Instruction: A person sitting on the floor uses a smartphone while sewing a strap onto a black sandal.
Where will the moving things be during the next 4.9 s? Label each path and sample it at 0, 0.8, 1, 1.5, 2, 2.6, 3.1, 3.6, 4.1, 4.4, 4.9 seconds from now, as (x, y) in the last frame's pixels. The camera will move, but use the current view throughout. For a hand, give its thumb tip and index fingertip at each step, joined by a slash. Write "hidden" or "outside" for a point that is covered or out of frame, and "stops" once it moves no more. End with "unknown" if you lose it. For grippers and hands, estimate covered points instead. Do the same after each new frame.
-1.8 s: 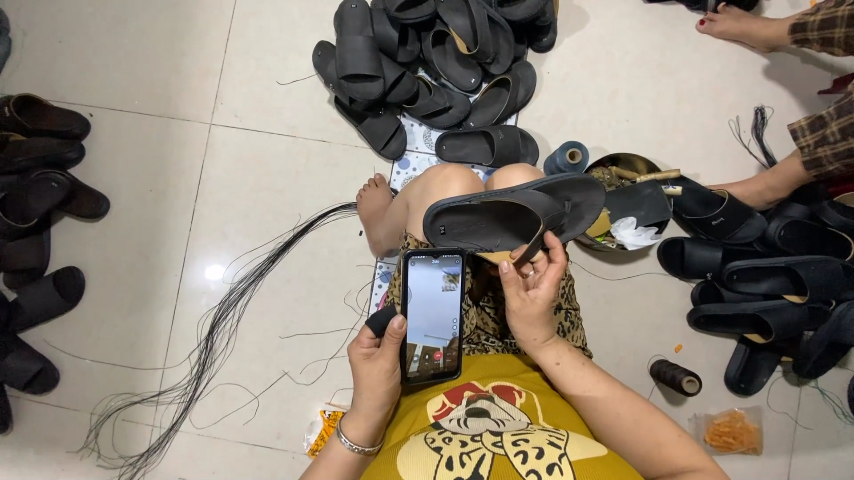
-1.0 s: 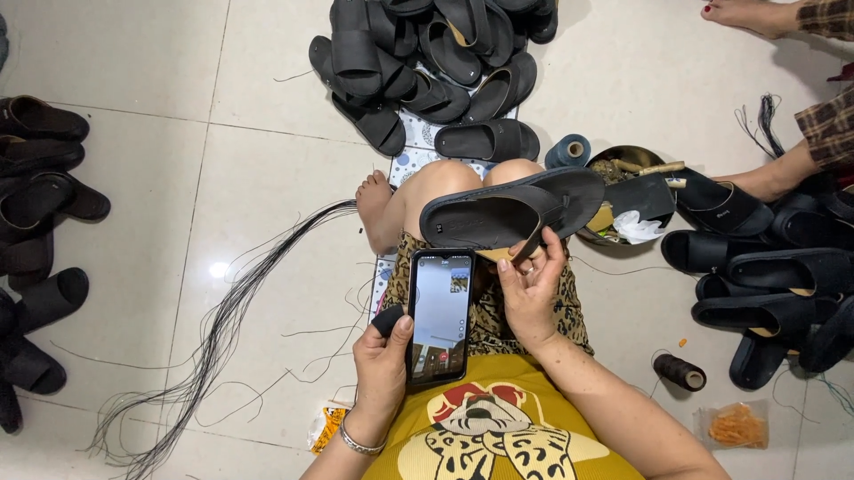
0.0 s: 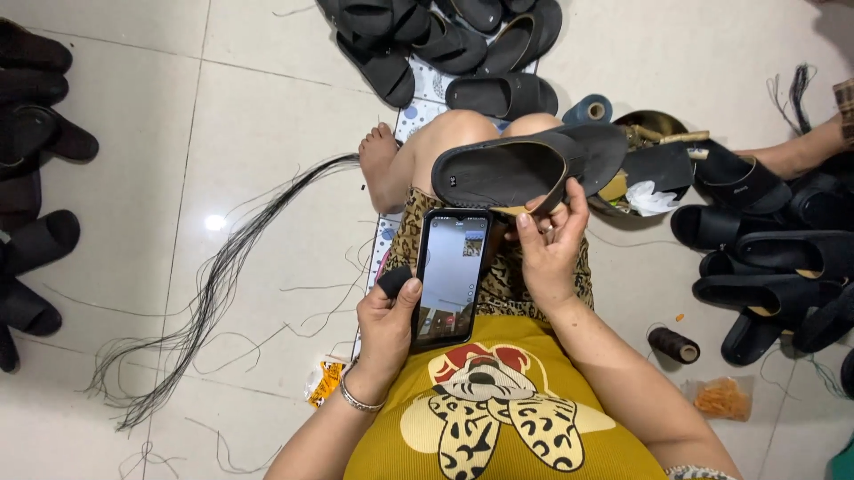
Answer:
right hand: (528, 216)/(576, 183) (530, 226)/(568, 195) (532, 228)/(568, 197) (538, 225)/(569, 194) (539, 222)/(571, 191) (538, 221)/(573, 189) (535, 222)/(569, 189) (529, 267)/(521, 246) (515, 274)/(503, 260) stops

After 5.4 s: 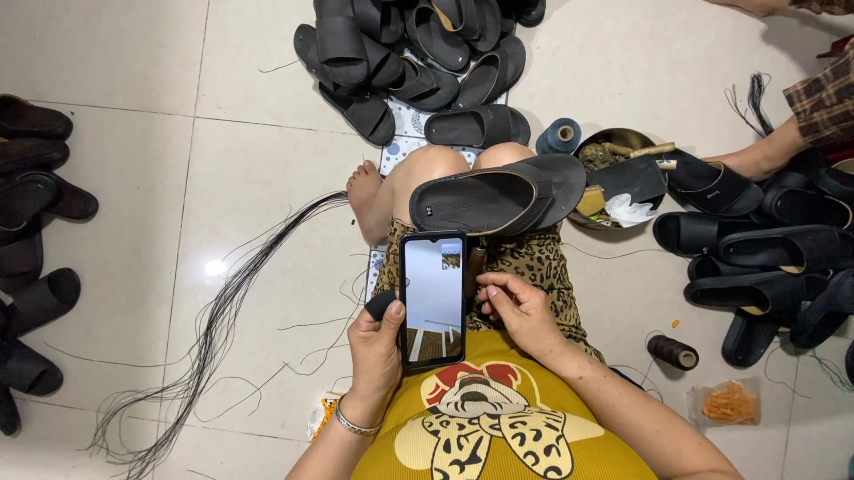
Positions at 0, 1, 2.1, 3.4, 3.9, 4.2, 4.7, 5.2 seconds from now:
black smartphone: (434, 300) (434, 300) (449, 290) (502, 300) (498, 300) (493, 302) (490, 302) (500, 289)
left hand: (400, 305)/(401, 309) (399, 304)/(400, 298) (417, 286)/(418, 278) (466, 305)/(470, 301) (466, 311)/(472, 309) (459, 306)/(462, 306) (460, 308)/(466, 311) (469, 298)/(475, 288)
right hand: (490, 291)/(477, 282) (492, 289)/(479, 278) (498, 283)/(463, 275) (556, 265)/(556, 236) (543, 264)/(549, 238) (550, 261)/(545, 241) (536, 259)/(539, 240) (515, 311)/(537, 258)

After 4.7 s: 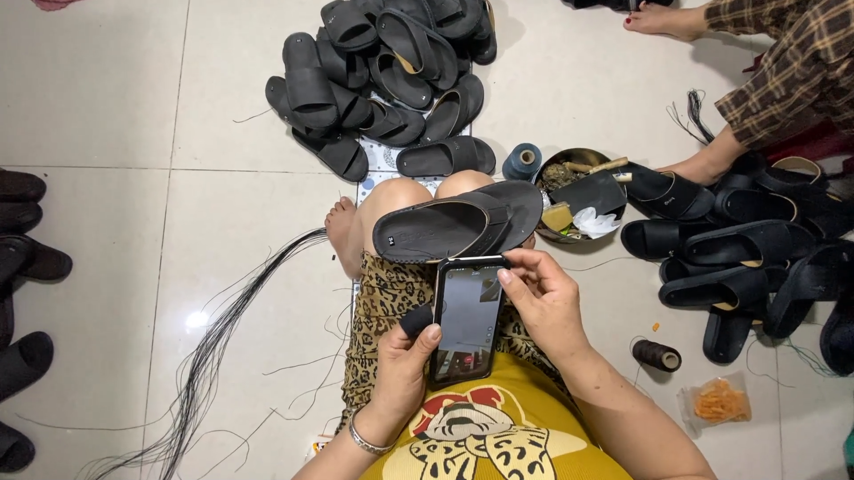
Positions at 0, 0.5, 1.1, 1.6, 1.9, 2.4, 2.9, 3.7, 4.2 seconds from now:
black smartphone: (467, 321) (475, 308) (575, 250) (567, 211) stops
black thong sandal: (458, 223) (458, 223) (458, 223) (472, 213) (485, 207) (475, 255) (471, 271) (480, 266) (464, 253)
left hand: (438, 330)/(444, 333) (445, 319)/(451, 309) (487, 282)/(495, 265) (462, 274)/(438, 205) (475, 261)/(440, 222) (457, 299)/(453, 282) (458, 340)/(460, 333) (459, 308)/(455, 314) (446, 301)/(449, 293)
right hand: (504, 275)/(506, 257) (489, 327)/(507, 275) (537, 275)/(594, 221) (548, 209)/(596, 204) (572, 203)/(584, 195) (522, 298)/(518, 271) (516, 305)/(512, 302) (546, 310)/(508, 273) (621, 302)/(572, 263)

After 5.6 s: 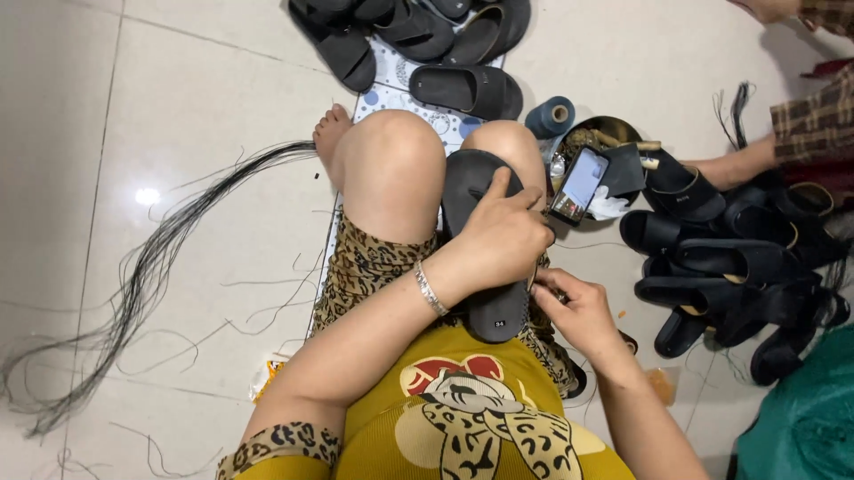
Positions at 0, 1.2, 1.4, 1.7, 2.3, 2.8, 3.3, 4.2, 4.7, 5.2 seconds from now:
wooden-handled sewing awl: hidden hidden hidden (635, 253) (545, 295) (516, 290) hidden hidden hidden hidden
left hand: (537, 235)/(531, 244) (176, 203)/(211, 207) (200, 184)/(209, 205) (248, 195)/(228, 195) (496, 303)/(496, 244) (451, 289)/(441, 287) (466, 308)/(454, 298) (384, 268)/(384, 253) (420, 297)/(396, 274) (309, 221)/(342, 259)
right hand: (539, 288)/(532, 273) (534, 332)/(516, 326) (551, 260)/(543, 301) (614, 246)/(615, 216) (549, 309)/(512, 291) (507, 299)/(507, 275) (506, 301)/(509, 276) (539, 294)/(535, 284) unknown

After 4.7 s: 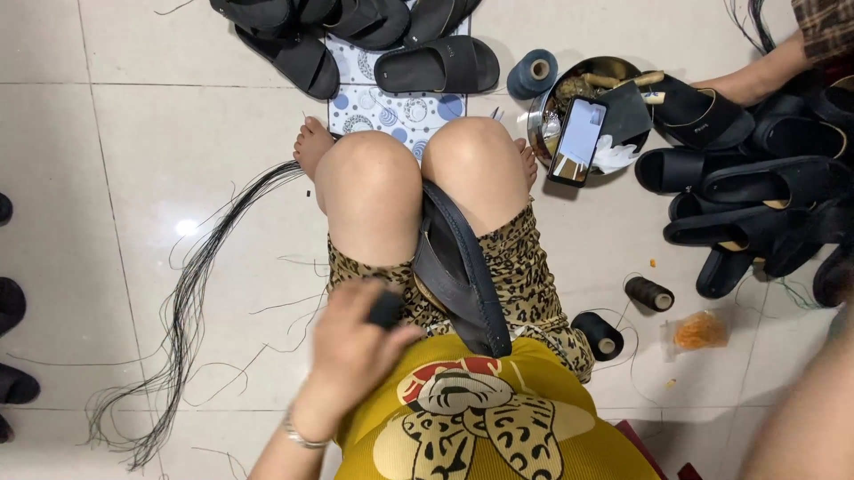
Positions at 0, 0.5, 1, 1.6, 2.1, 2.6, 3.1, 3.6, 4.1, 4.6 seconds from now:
black thong sandal: (460, 269) (460, 269) (460, 269) (459, 267) (453, 261) (452, 268) (459, 264) (451, 266) (487, 237) (454, 272)
wooden-handled sewing awl: hidden hidden hidden (493, 299) (491, 298) (488, 296) (520, 300) (543, 298) hidden hidden
left hand: (405, 321)/(377, 303) (258, 292)/(297, 323) (312, 280)/(262, 246) (483, 334)/(439, 255) (485, 329)/(443, 255) (410, 359)/(415, 350) (450, 319)/(440, 323) (427, 294)/(439, 265) (541, 227)/(520, 228) (465, 310)/(459, 284)

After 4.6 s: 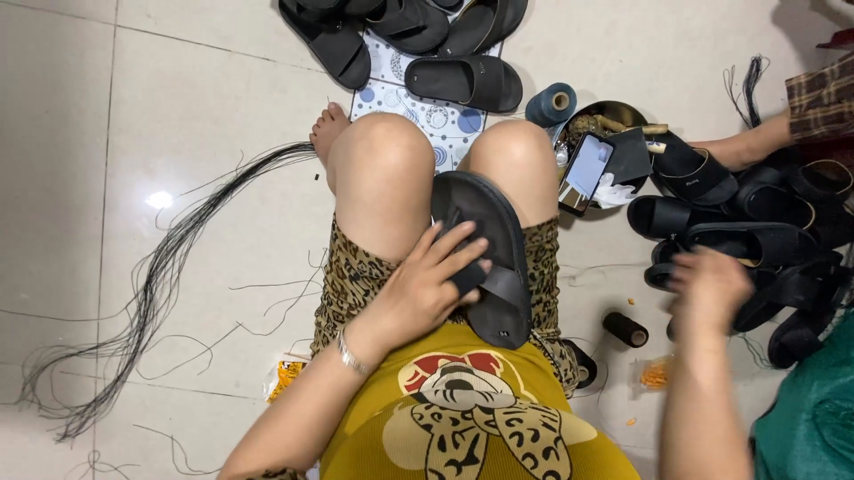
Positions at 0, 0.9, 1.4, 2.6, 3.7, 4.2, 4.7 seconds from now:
black thong sandal: (483, 259) (503, 247) (503, 247) (495, 254) (488, 268) (494, 272) (483, 261)
left hand: (482, 301)/(482, 274) (219, 202)/(223, 226) (452, 289)/(417, 241) (515, 289)/(524, 266) (427, 284)/(423, 268) (415, 284)/(420, 272) (413, 289)/(384, 287)
right hand: (704, 260)/(694, 261) (589, 261)/(572, 312) (576, 308)/(547, 274) (529, 293)/(519, 278) (613, 331)/(605, 308) (545, 302)/(534, 285) (714, 220)/(711, 206)

